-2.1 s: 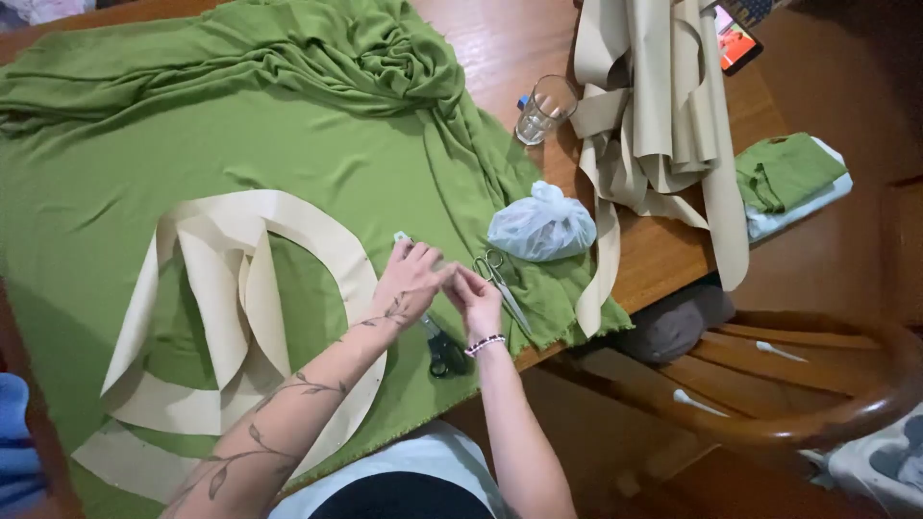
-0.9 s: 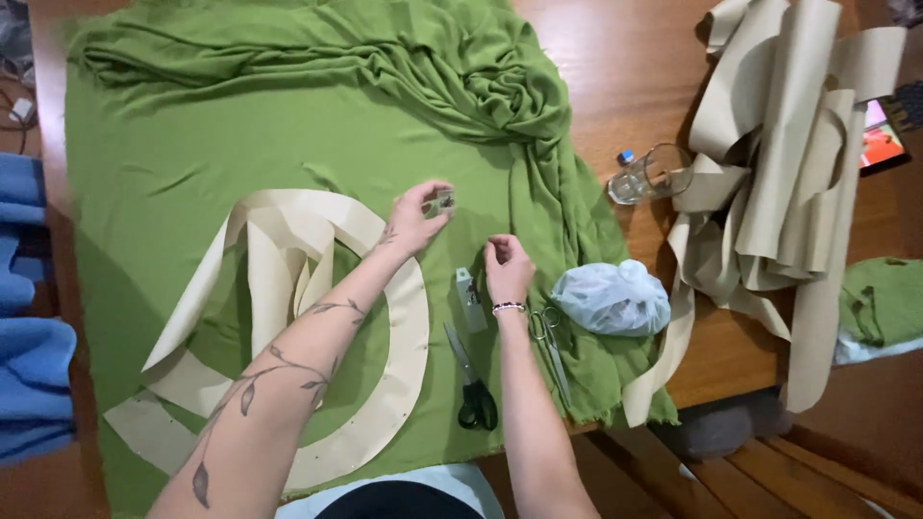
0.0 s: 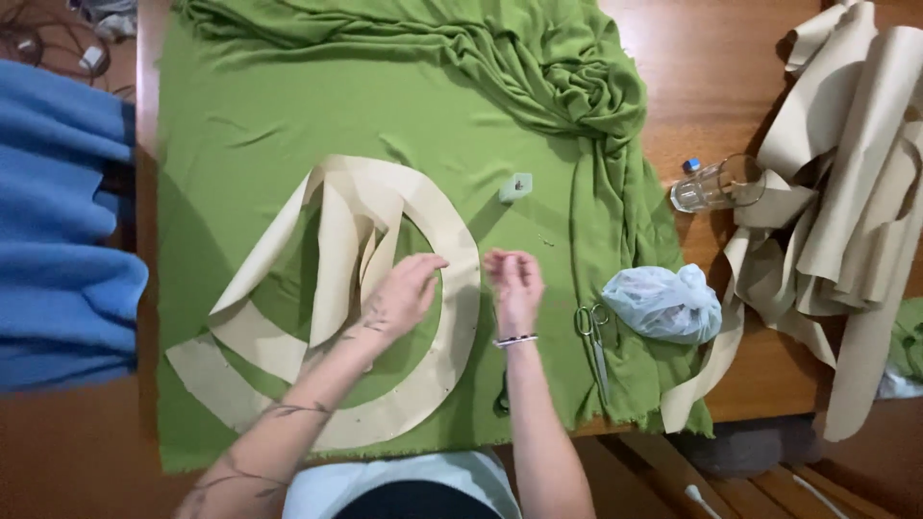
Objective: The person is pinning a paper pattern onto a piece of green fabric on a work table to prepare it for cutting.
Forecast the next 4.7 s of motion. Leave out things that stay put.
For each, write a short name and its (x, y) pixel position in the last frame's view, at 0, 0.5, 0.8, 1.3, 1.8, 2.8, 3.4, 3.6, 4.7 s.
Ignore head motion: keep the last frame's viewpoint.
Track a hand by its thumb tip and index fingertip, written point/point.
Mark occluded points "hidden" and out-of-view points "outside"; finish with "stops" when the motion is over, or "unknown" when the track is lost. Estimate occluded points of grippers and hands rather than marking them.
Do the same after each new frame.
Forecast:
left hand: (431, 282)/(447, 266) (206, 206)/(208, 182) (230, 195)/(202, 159) (211, 205)/(176, 169) (199, 380)/(150, 357) (214, 410)/(166, 384) (404, 318)/(411, 303) (452, 265)/(461, 255) (450, 247)/(438, 210)
right hand: (510, 256)/(506, 253) (493, 272)/(494, 268) (488, 293)/(486, 291) (470, 295)/(468, 293) (410, 205)/(411, 201) (480, 270)/(479, 268) (495, 265)/(493, 262) (484, 259)/(480, 256) (454, 225)/(455, 218)

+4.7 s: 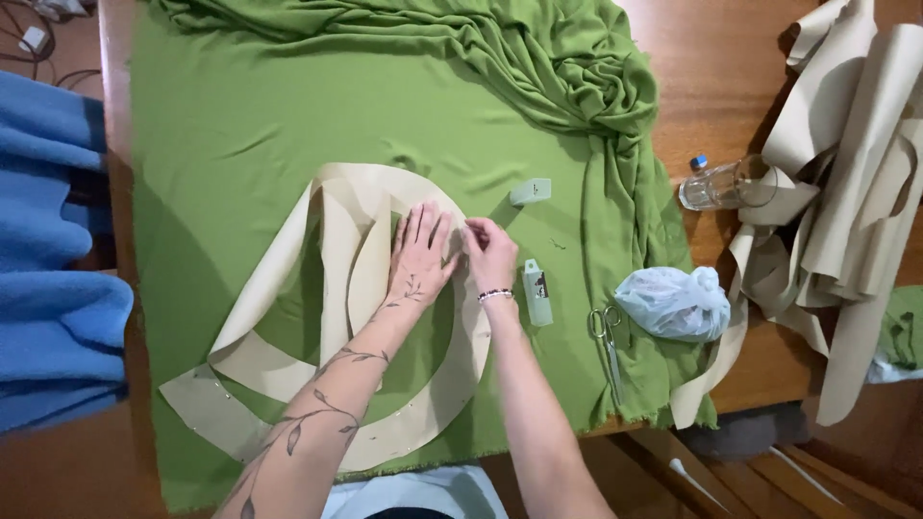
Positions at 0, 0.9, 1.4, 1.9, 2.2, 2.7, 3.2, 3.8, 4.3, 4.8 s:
left hand: (460, 253)/(446, 215) (447, 242)/(441, 212) (439, 242)/(444, 212) (440, 248)/(444, 213) (442, 249)/(440, 214) (429, 236)/(438, 224) (434, 237)/(436, 228) (444, 242)/(438, 229) (437, 240)/(428, 237) (437, 243)/(429, 238)
right hand: (463, 230)/(464, 223) (464, 224)/(465, 222) (462, 217)/(460, 217) (462, 230)/(473, 223) (553, 248)/(562, 238) (558, 250)/(566, 247) (563, 250)/(568, 249) (555, 255)/(555, 252) (451, 268)/(450, 261) (450, 265)/(447, 260)

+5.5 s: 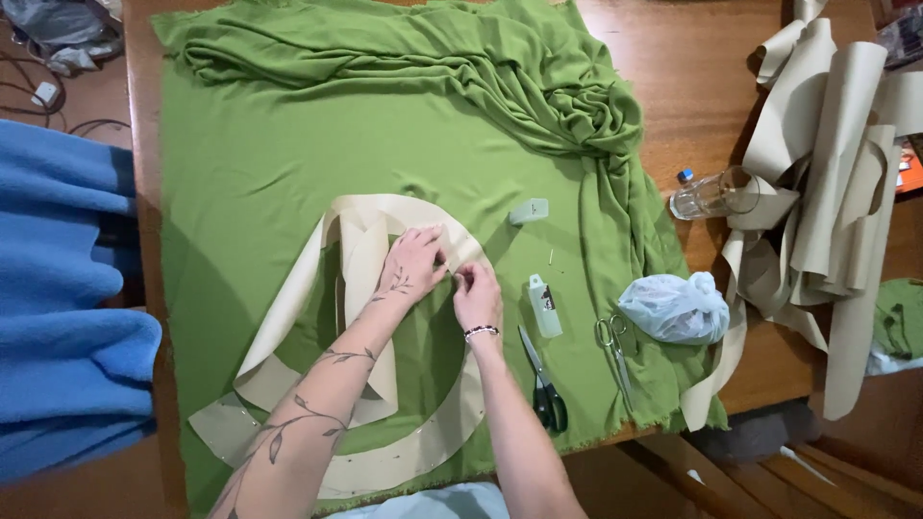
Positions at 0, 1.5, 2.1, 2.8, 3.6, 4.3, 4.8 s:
left hand: (445, 267)/(440, 262) (437, 264)/(446, 245) (235, 230)/(207, 205) (229, 229)/(186, 200) (250, 347)/(241, 337) (323, 317)/(334, 302) (340, 332)/(347, 322)
right hand: (459, 276)/(458, 277) (568, 275)/(576, 267) (556, 279)/(561, 269) (529, 283)/(527, 281) (436, 224)/(437, 222) stops

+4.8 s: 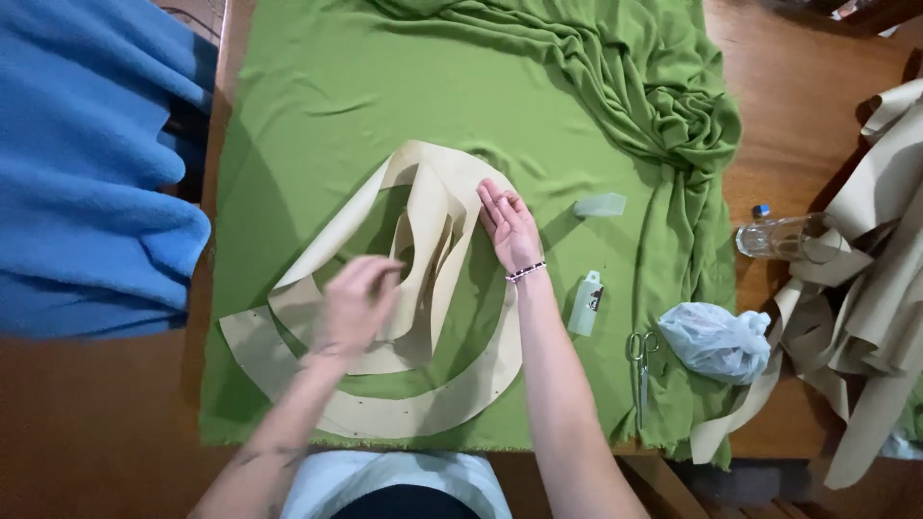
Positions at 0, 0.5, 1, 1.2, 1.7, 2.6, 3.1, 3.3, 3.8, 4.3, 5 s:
left hand: (395, 277)/(405, 269) (480, 197)/(487, 189) (487, 213)/(496, 201) (486, 207)/(493, 194) (478, 205)/(483, 182) (472, 206)/(482, 181) (468, 206)/(477, 181) (460, 200)/(470, 183) (450, 196)/(456, 186) (451, 194)/(457, 187) (433, 194)/(439, 169)
right hand: (500, 199)/(501, 196) (514, 194)/(515, 191) (515, 188)/(518, 182) (504, 189)/(508, 184) (502, 187)/(505, 184) (497, 178)/(510, 171) (602, 272)/(620, 268) (599, 270)/(610, 266) (596, 265)/(607, 267) (607, 265)/(615, 267) (450, 164)/(449, 156)

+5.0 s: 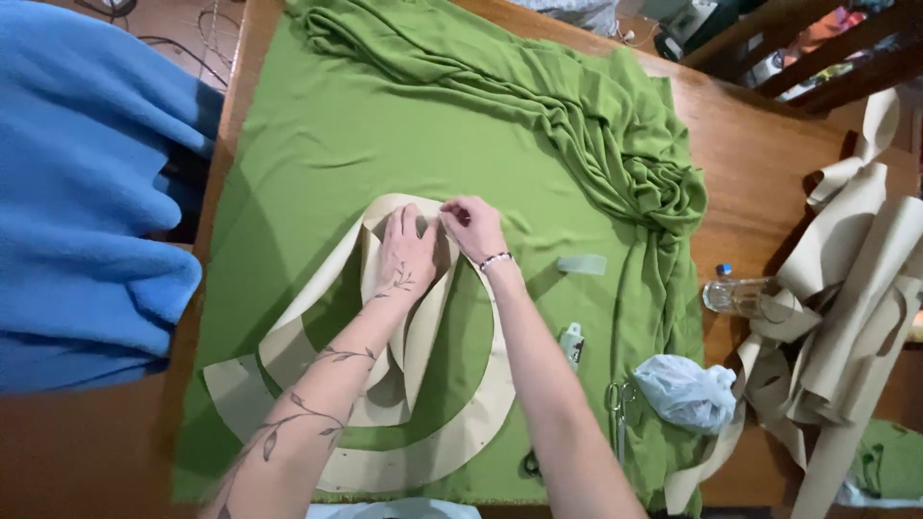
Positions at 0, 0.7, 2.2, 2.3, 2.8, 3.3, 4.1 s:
clear plastic pin box: (581, 264) (581, 264) (581, 264) (581, 264) (581, 264) (566, 286) hidden
left hand: (426, 244)/(433, 221) (428, 245)/(419, 210) (429, 240)/(431, 204) (430, 241)/(432, 207) (396, 323)/(409, 309) (539, 412)/(554, 378) (481, 408)/(488, 395)
right hand: (443, 216)/(443, 209) (442, 207)/(439, 204) (448, 256)/(460, 221) (451, 257)/(462, 221) (575, 350)/(581, 337) (573, 304)/(589, 284) (493, 402)/(492, 384)

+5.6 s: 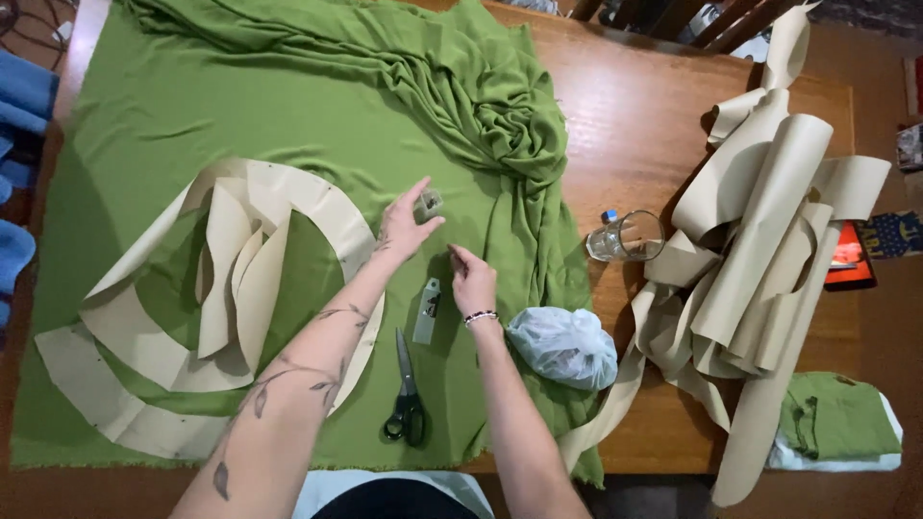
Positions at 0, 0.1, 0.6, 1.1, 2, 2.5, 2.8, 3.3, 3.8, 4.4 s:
curved beige paper pattern: (224, 300) (224, 300) (224, 300) (224, 300) (210, 309) (216, 306) (206, 305) (168, 318) (207, 311) (204, 303)
translucent pin box cover with label: (427, 311) (427, 311) (468, 291) (492, 299) stops
left hand: (442, 221)/(428, 180) (432, 230)/(411, 191) (355, 390)/(359, 373) (100, 358)/(70, 343) (82, 263)/(88, 265) (88, 243)/(84, 238) (70, 248)/(72, 238) (99, 294)/(101, 287) (202, 231)/(223, 211) (240, 210)/(245, 183)
right hand: (455, 257)/(447, 246) (462, 264)/(452, 255) (451, 307)/(473, 282) (324, 331)/(344, 295) (237, 386)/(280, 358) (237, 380)/(273, 359) (223, 394)/(261, 368) (235, 333)/(251, 326) (258, 203)/(246, 176) (257, 209)/(241, 175)

